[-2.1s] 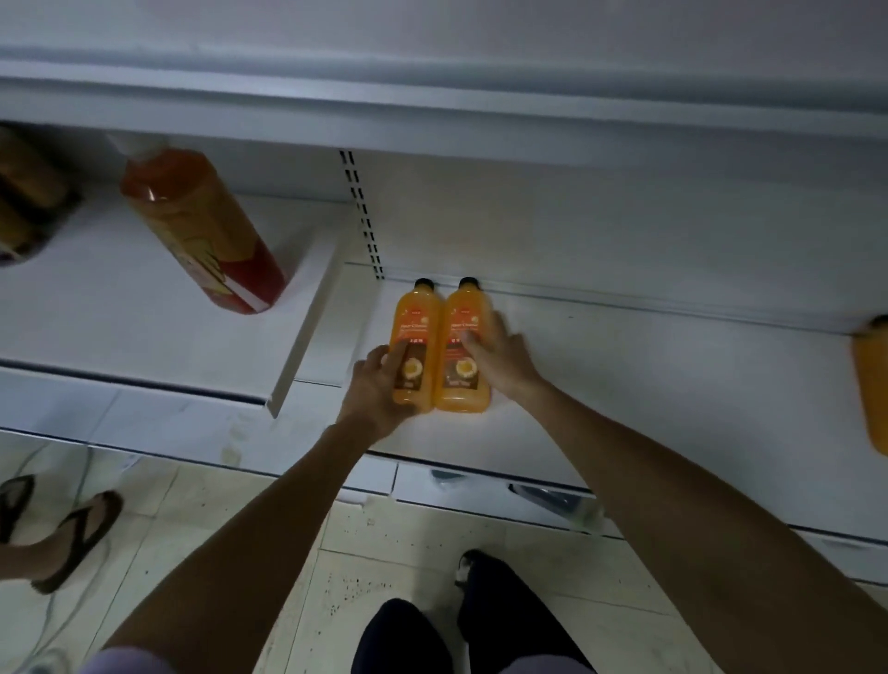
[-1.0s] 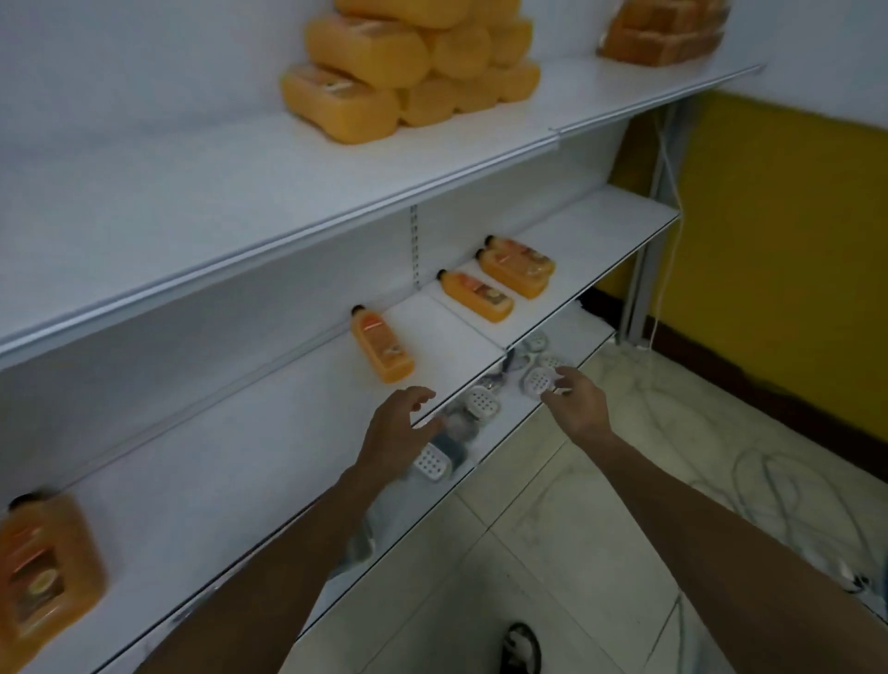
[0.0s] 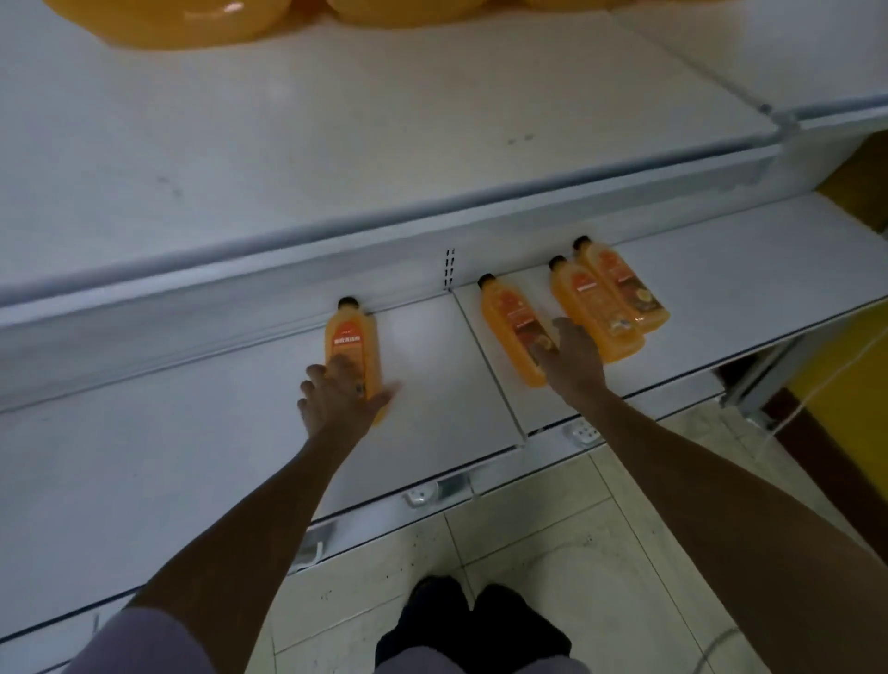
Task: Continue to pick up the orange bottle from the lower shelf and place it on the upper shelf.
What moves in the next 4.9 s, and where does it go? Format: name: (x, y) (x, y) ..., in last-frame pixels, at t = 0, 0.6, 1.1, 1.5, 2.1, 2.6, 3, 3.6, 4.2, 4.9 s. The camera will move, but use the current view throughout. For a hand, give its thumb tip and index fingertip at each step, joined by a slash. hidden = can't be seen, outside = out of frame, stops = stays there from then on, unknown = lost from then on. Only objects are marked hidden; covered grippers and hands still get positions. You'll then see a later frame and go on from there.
orange juice bottle: (354, 356) (354, 388) (245, 514) outside (24, 534) (8, 473) outside outside stops
orange juice bottle: (518, 331) (519, 366) (386, 403) (141, 550) (53, 480) (7, 482) (6, 473) stops
left hand: (401, 388)/(336, 362) (380, 441)/(341, 389) (252, 528)/(223, 533) outside outside outside outside (215, 668)/(236, 581) (732, 537)/(714, 502) (651, 345)/(627, 329)
right hand: (535, 340)/(553, 324) (496, 392)/(524, 374) (361, 435)/(388, 398) (83, 613)/(134, 538) outside/(84, 475) outside/(41, 451) outside/(57, 436) (476, 577)/(522, 498) outside (782, 303)/(776, 290)

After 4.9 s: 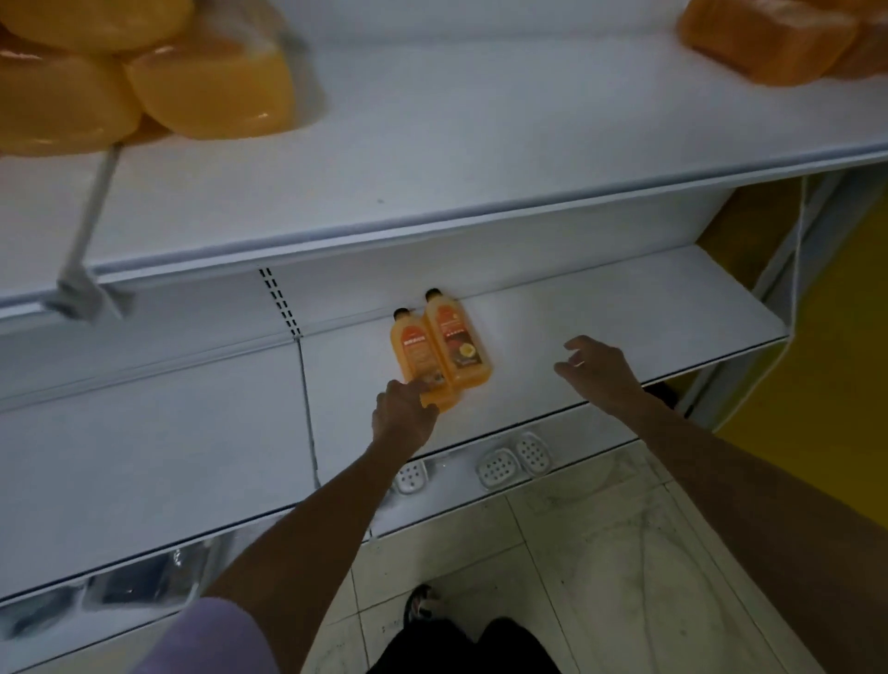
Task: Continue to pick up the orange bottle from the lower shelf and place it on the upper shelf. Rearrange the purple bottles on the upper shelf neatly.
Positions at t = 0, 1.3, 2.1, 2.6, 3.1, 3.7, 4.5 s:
orange juice bottle: (420, 360) (337, 450) outside outside outside outside outside
orange juice bottle: (458, 339) (413, 391) outside outside outside outside outside
left hand: (434, 404)/(425, 387) (375, 466)/(326, 471) outside outside outside outside unknown
right hand: (555, 367)/(564, 352) (392, 404)/(421, 377) outside outside outside outside unknown

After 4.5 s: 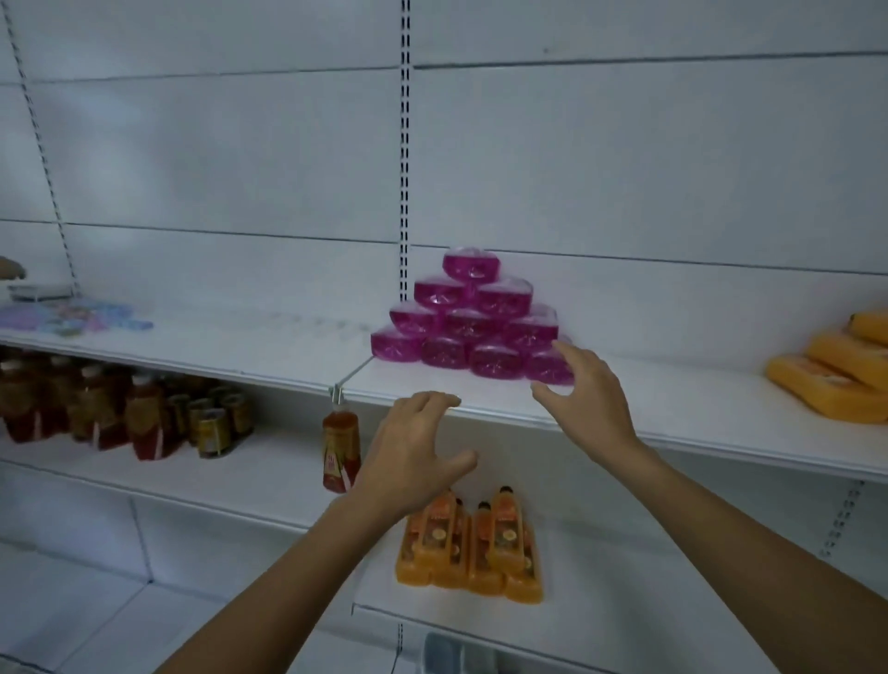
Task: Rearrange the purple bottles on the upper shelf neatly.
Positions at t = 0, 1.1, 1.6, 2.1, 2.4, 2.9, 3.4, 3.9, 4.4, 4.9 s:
purple floor cleaner bottle: (470, 265) (476, 275) (542, 271) (596, 279) (598, 279) (583, 244) (453, 282) (425, 302) (418, 297) (420, 288)
purple floor cleaner bottle: (440, 292) (441, 303) (503, 302) (557, 306) stops
purple floor cleaner bottle: (504, 296) (514, 313) (579, 309) (639, 315) stops
purple floor cleaner bottle: (413, 318) (412, 333) (476, 330) (528, 328) stops
purple floor cleaner bottle: (469, 324) (472, 336) (536, 331) (585, 333) stops
purple floor cleaner bottle: (530, 329) (537, 338) (598, 328) (655, 346) stops
purple floor cleaner bottle: (395, 345) (399, 360) (461, 359) (500, 355) stops
purple floor cleaner bottle: (444, 352) (445, 368) (507, 363) (556, 365) stops
purple floor cleaner bottle: (495, 360) (499, 372) (563, 364) (613, 377) stops
purple floor cleaner bottle: (549, 364) (559, 373) (620, 360) (683, 383) stops
left hand: (476, 447)/(463, 390) (429, 337)/(419, 298) (496, 339)/(479, 302) (539, 303)/(515, 294) (609, 263)/(575, 250) (581, 270)/(564, 213) (457, 305)/(451, 284) (424, 353)/(408, 350) (426, 351)/(419, 345) (541, 296)/(518, 283)
right hand: (531, 383)/(551, 341) (575, 337)/(563, 338) unknown

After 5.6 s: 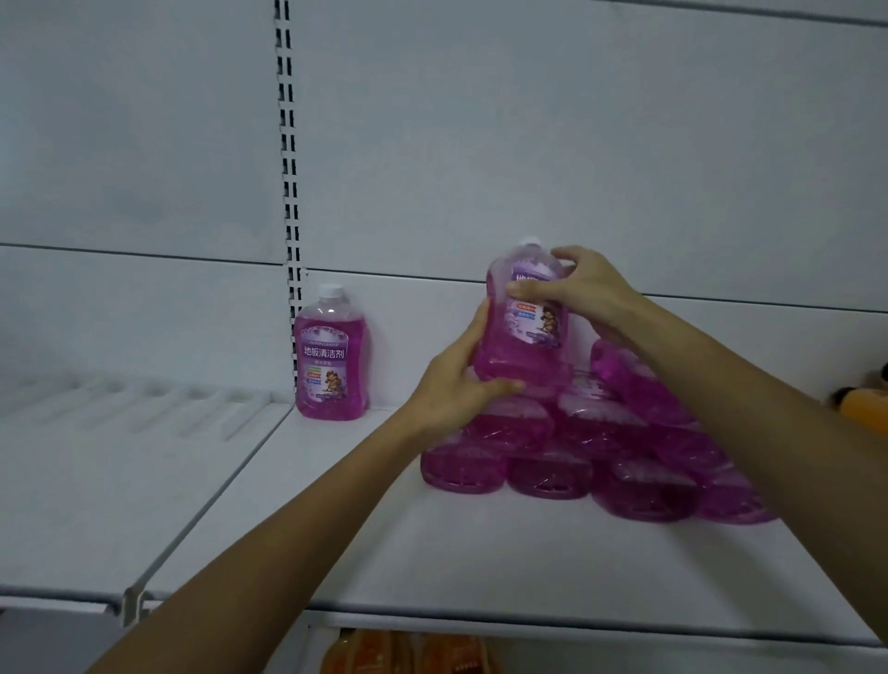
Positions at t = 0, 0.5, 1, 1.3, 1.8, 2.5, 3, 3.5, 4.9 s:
purple floor cleaner bottle: (526, 320) (367, 351) (313, 385) (313, 372) stops
purple floor cleaner bottle: (509, 418) (509, 418) (509, 418) (509, 418) (509, 418) (509, 418) (507, 412) (455, 358) (387, 364)
left hand: (529, 387)/(495, 299) (374, 397)/(328, 317) (306, 492)/(285, 474) (303, 492)/(283, 480) (301, 489)/(283, 480) (370, 418)/(362, 397) (519, 390)/(503, 417) (474, 379)/(450, 344) (379, 466)/(382, 442)
right hand: (504, 290)/(538, 262) (356, 352)/(382, 251) (297, 402)/(316, 296) (292, 385)/(318, 288) (297, 386)/(311, 291) (399, 329)/(435, 287) (467, 362)/(494, 370) (422, 304)/(448, 278) (383, 355)/(391, 282)

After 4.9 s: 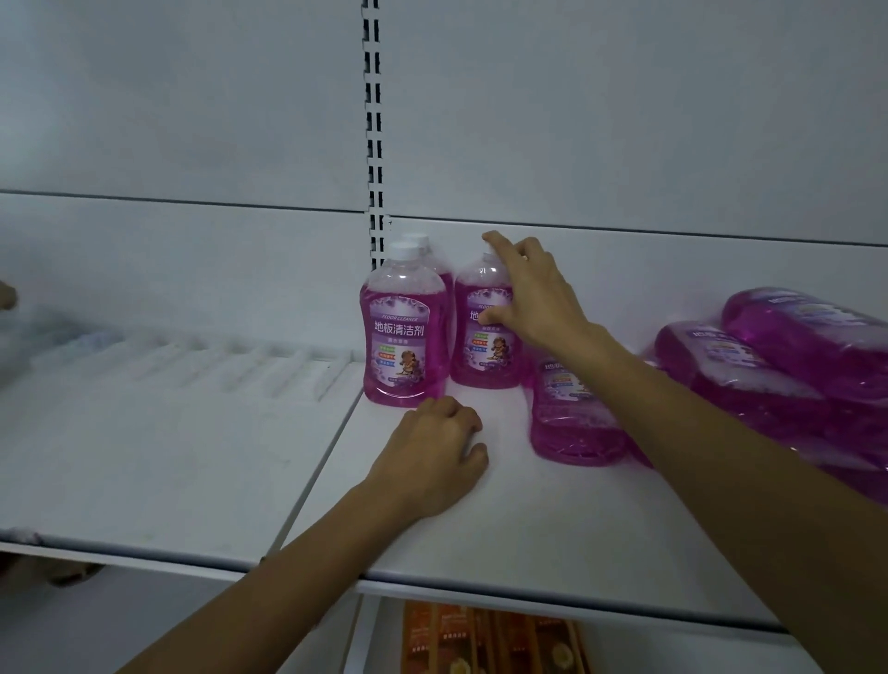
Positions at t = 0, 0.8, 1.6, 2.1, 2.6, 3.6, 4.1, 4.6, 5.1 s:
purple floor cleaner bottle: (809, 338) (809, 338) (809, 338) (809, 338) (809, 338) (771, 342) (800, 340) (665, 288) (594, 359)
purple floor cleaner bottle: (488, 322) (503, 292) stops
purple floor cleaner bottle: (574, 414) (574, 411) (586, 386) (495, 351) (484, 338) stops
left hand: (485, 434)/(482, 407) (554, 412)/(514, 417) (596, 471)/(532, 332) (470, 457)/(444, 424) (476, 448)/(460, 418) (741, 363)/(750, 338) (768, 361)/(740, 334) (704, 299)/(662, 236) (588, 419)/(556, 342)
right hand: (477, 313)/(486, 230) (519, 375)/(559, 356) (551, 372)/(582, 251) (483, 367)/(488, 255) (468, 343)/(487, 233) (779, 287)/(762, 306) (785, 293)/(783, 301) (683, 231)/(673, 155) (590, 363)/(592, 261)

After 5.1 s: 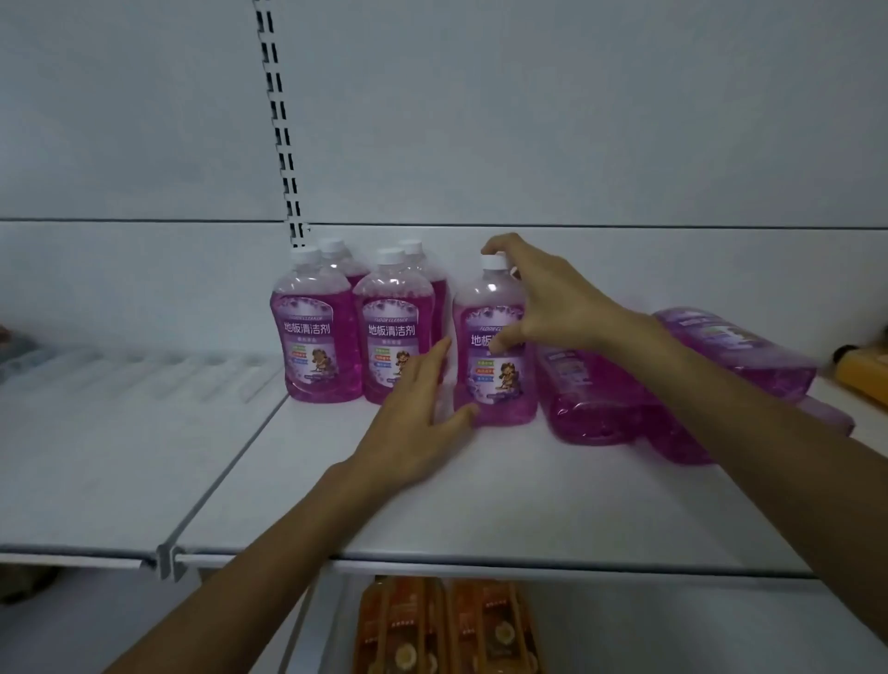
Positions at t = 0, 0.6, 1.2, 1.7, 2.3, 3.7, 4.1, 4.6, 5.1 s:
purple floor cleaner bottle: (495, 345) (477, 318) (479, 314) (473, 305) stops
purple floor cleaner bottle: (617, 375) (617, 375) (617, 375) (630, 351) (642, 329) (474, 340) (475, 332) stops
left hand: (481, 399)/(455, 331) (474, 440)/(468, 411) (474, 440)/(469, 409) (614, 365)/(587, 391) (677, 340)/(639, 356) (459, 444)/(440, 429) (460, 442)/(443, 427) (528, 418)/(507, 403) (613, 401)/(573, 390)
right hand: (485, 348)/(483, 254) (483, 322)/(475, 243) (473, 312)/(486, 224) (593, 311)/(609, 302) (594, 288)/(601, 250) (463, 346)/(471, 250) (464, 337)/(471, 245) (504, 305)/(536, 224) (541, 362)/(552, 339)

